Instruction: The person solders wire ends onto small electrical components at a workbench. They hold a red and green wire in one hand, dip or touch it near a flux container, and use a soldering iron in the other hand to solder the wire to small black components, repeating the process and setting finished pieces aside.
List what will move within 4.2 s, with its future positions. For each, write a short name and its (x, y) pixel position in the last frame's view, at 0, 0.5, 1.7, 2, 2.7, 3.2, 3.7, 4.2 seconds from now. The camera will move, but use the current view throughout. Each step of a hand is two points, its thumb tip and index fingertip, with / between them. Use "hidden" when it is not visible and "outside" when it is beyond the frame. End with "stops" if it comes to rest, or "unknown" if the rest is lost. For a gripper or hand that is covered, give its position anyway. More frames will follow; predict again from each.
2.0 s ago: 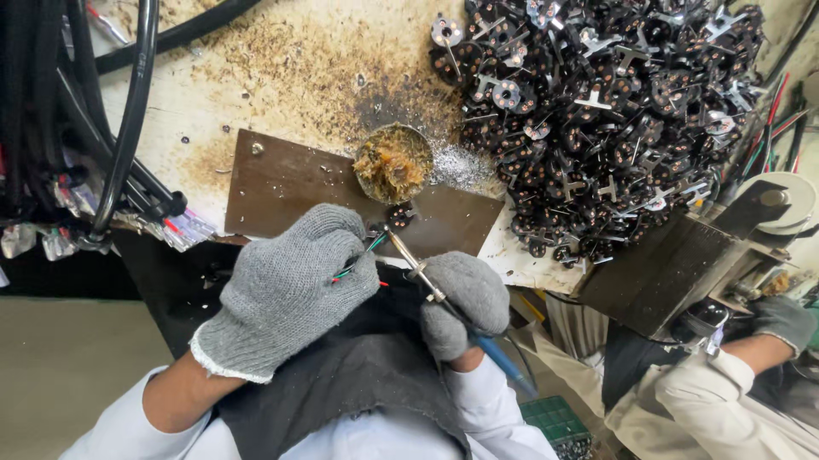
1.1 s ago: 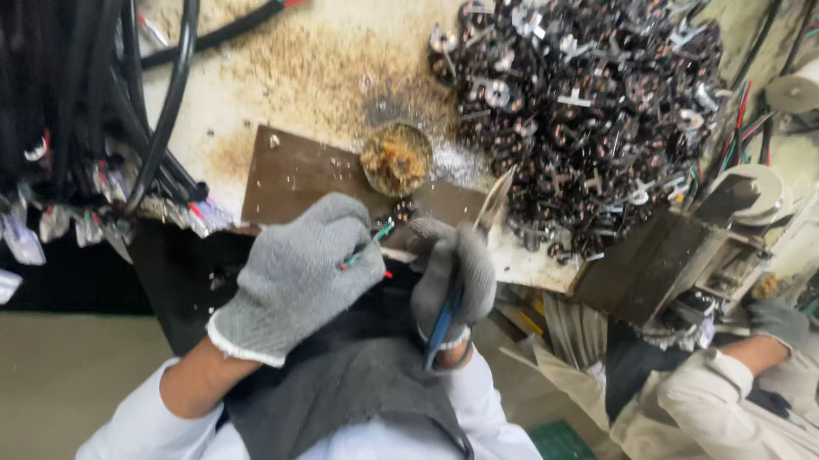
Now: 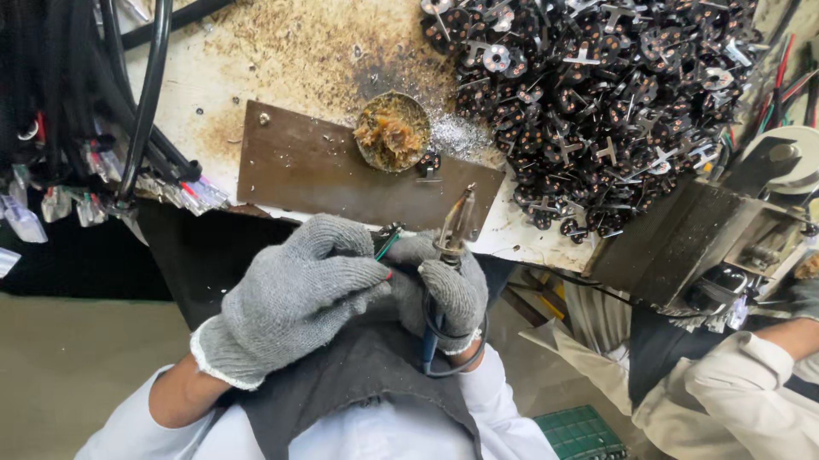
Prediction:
blue-handled soldering iron: (443, 275) (476, 279) (413, 246) (406, 244) (417, 257) (477, 285) (447, 306) (445, 288)
cable with red and green wires: (380, 253) (391, 263) (335, 223) (340, 215) (358, 217) (368, 215) stops
small round black component: (388, 234) (397, 241) (378, 210) (376, 208) stops
left hand: (377, 295)/(382, 265) (390, 292)/(389, 276) (363, 199)/(355, 194) (357, 193)/(349, 186) (369, 225)/(354, 209) (369, 227)/(359, 218) (371, 236)/(356, 226) (373, 227)/(358, 221)
right hand: (389, 283)/(415, 269) (414, 289)/(473, 250) (361, 221)/(388, 213) (360, 232)/(390, 227) (380, 226)/(391, 224) (446, 257)/(442, 258) (423, 287)/(427, 272) (417, 286)/(421, 263)

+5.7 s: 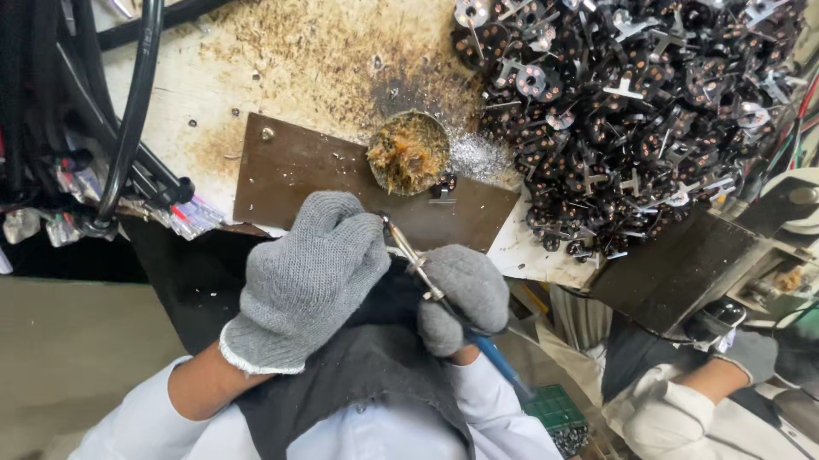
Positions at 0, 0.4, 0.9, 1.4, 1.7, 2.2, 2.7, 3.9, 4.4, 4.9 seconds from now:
blue-handled soldering iron: (448, 307) (475, 273) (549, 267) (464, 263) (505, 166) (490, 298) (478, 274) (438, 260) (444, 264) (452, 275)
small round black component: (383, 220) (384, 216) (387, 216) (347, 204) (349, 201) (343, 206) (354, 207) (358, 206) (359, 199) (359, 189)
small round black component: hidden hidden hidden hidden hidden (448, 227) (457, 226) (422, 221) (429, 216) hidden
left hand: (382, 248)/(377, 223) (372, 235)/(370, 220) (386, 232)/(379, 222) (341, 218)/(332, 202) (349, 223)/(337, 204) (341, 224)/(332, 208) (350, 224)/(342, 207) (356, 229)/(347, 206) (355, 216)/(348, 197) (348, 205)/(339, 189)
right hand: (423, 283)/(421, 269) (448, 278)/(440, 250) (508, 272)/(538, 238) (411, 226)/(446, 214) (496, 136)/(526, 93) (462, 256)/(496, 257) (447, 233)/(470, 218) (389, 238)/(431, 216) (402, 232)/(438, 215) (433, 232)/(436, 224)

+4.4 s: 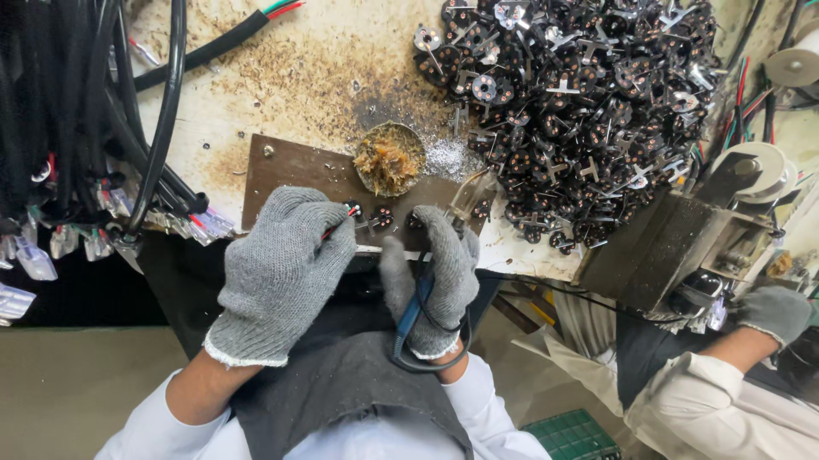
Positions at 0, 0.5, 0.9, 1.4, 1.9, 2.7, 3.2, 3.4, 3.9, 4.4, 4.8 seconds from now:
blue-handled soldering iron: (433, 262) (441, 272) (427, 275) (434, 270) (521, 342) (447, 288) (467, 279) (465, 274) (469, 282) (441, 301) (416, 270)
cable with red and green wires: (330, 230) (324, 229) (313, 228) outside outside hidden hidden hidden hidden hidden hidden
cable with red and green wires: hidden hidden hidden hidden hidden (381, 284) (404, 282) (403, 287) (398, 292) (340, 229) (349, 227)
small round black component: (351, 210) (350, 201) (346, 207) outside outside hidden hidden hidden hidden hidden hidden
left hand: (348, 225)/(341, 208) (342, 216)/(332, 202) (309, 264)/(273, 233) outside (133, 90)/(81, 115) (363, 296)/(364, 280) (390, 292)/(387, 290) (384, 297)/(379, 298) (387, 301)/(384, 284) (359, 225)/(344, 216) (363, 230)/(344, 225)
right hand: (393, 239)/(423, 217) (420, 236)/(422, 226) (415, 246)/(415, 226) (422, 231)/(428, 216) (512, 277)/(547, 256) (413, 299)/(449, 258) (412, 290)/(454, 245) (405, 297)/(446, 253) (414, 286)/(457, 244) (393, 283)/(425, 269) (385, 249)/(397, 234)

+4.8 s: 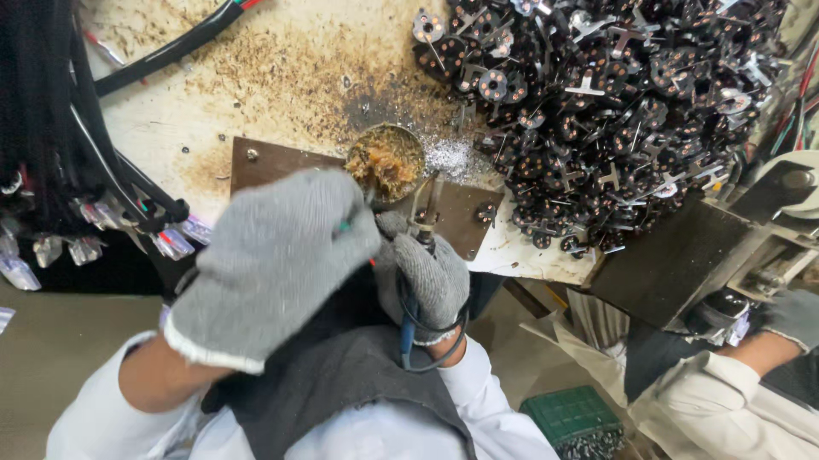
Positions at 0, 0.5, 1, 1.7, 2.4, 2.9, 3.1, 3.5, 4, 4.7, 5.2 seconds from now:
blue-handled soldering iron: (416, 271) (457, 294) (447, 321) (453, 312) (467, 304) (436, 318) (444, 315) (443, 312) (447, 301) (512, 276) (480, 254)
cable with red and green wires: (344, 229) (332, 261) (343, 263) (347, 260) (351, 257) (354, 261) (353, 259) (349, 263) (347, 261) (344, 252) (290, 250)
small round black component: (371, 224) (371, 224) (371, 224) (371, 224) (371, 224) (371, 224) (371, 224) (371, 224) (371, 224) (371, 226) (318, 219)
left hand: (359, 232)/(339, 226) (360, 255)/(345, 240) (363, 262)/(351, 246) (362, 255)/(349, 246) (365, 257)/(351, 246) (367, 260)/(351, 254) (371, 259)/(353, 244) (369, 256)/(350, 248) (367, 258)/(352, 246) (369, 249)/(351, 241) (321, 235)/(302, 234)
right hand: (385, 246)/(396, 235) (437, 285)/(449, 258) (429, 301)/(434, 281) (428, 290)/(431, 269) (435, 280)/(442, 273) (420, 304)/(427, 287) (420, 305)/(427, 283) (424, 295)/(429, 274) (410, 302)/(421, 273) (498, 264)/(521, 237) (443, 228)/(483, 209)

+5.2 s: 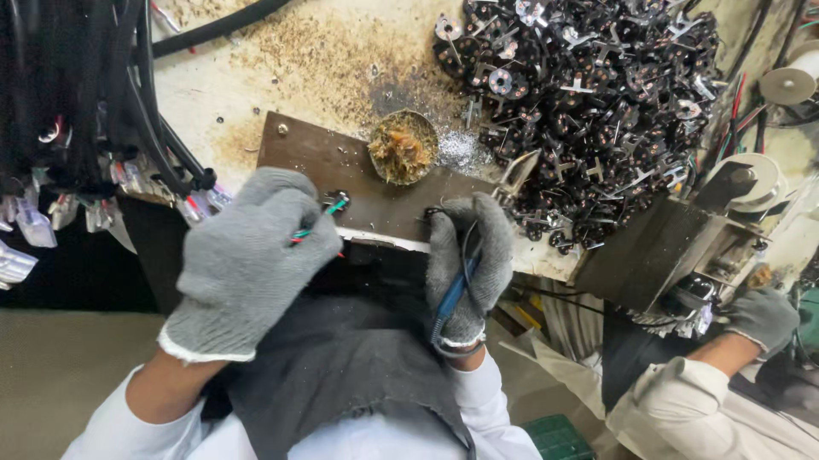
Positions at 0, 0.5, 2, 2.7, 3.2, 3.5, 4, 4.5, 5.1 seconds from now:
blue-handled soldering iron: (480, 243) (491, 251) (430, 281) (481, 244) (402, 278) (415, 269) (417, 270) (484, 293) (442, 315)
cable with red and green wires: (303, 234) (290, 227) (375, 251) (363, 211) (373, 221) (358, 223) (351, 246) (362, 244) (374, 233)
small round black component: (337, 201) (322, 189) (387, 220) hidden hidden hidden (377, 219) stops
small round black component: (433, 215) (453, 204) (450, 192) stops
left hand: (333, 221)/(315, 219) (318, 217)/(297, 212) (373, 279)/(374, 251) (376, 212)/(357, 216) (366, 226)/(370, 224) (375, 214)/(360, 217) (377, 239)/(364, 229) (381, 238)/(366, 234) (379, 247)/(366, 233)
right hand: (444, 221)/(484, 199) (468, 214)/(524, 207) (388, 284)/(398, 259) (458, 241)/(493, 230) (379, 252)/(391, 242) (374, 252)/(403, 241) (380, 248)/(406, 242) (445, 259)/(447, 267) (425, 302)/(426, 286)

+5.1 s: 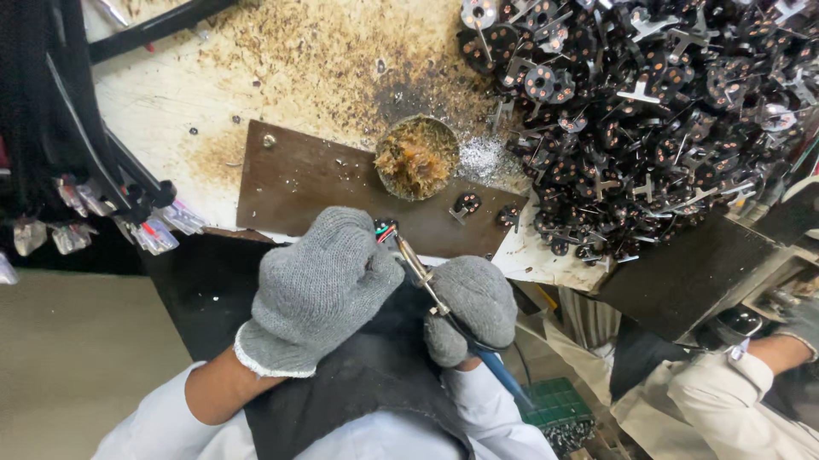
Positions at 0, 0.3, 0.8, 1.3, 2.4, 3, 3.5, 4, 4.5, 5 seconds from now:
blue-handled soldering iron: (450, 319) (461, 308) (487, 297) (451, 317) (506, 262) (498, 264) (529, 218) (486, 283) (499, 293) (485, 253)
cable with red and green wires: (380, 239) (370, 251) (370, 257) (376, 252) (368, 243) (335, 237) (337, 242) (341, 243) (342, 237) (341, 236)
small round black component: (385, 229) (384, 225) (386, 229) (386, 227) (384, 219) (353, 213) (356, 215) (358, 218) (361, 212) (362, 212)
small round black component: hidden hidden hidden hidden hidden hidden hidden (428, 226) (428, 226) (455, 216)
left hand: (385, 254)/(370, 239) (383, 245)/(368, 237) (391, 254)/(369, 246) (397, 258)/(374, 240) (386, 243)/(367, 233) (352, 225)/(327, 227) (359, 232)/(335, 232) (362, 238)/(338, 234) (362, 229)/(340, 224) (364, 231)/(338, 226)
right hand: (433, 304)/(436, 286) (439, 297)/(440, 275) (455, 283)/(454, 274) (434, 296)/(441, 272) (481, 272)/(514, 251) (455, 215)/(501, 193) (517, 178)/(539, 149) (452, 245)/(488, 255) (451, 256)/(477, 252) (455, 221)/(478, 211)

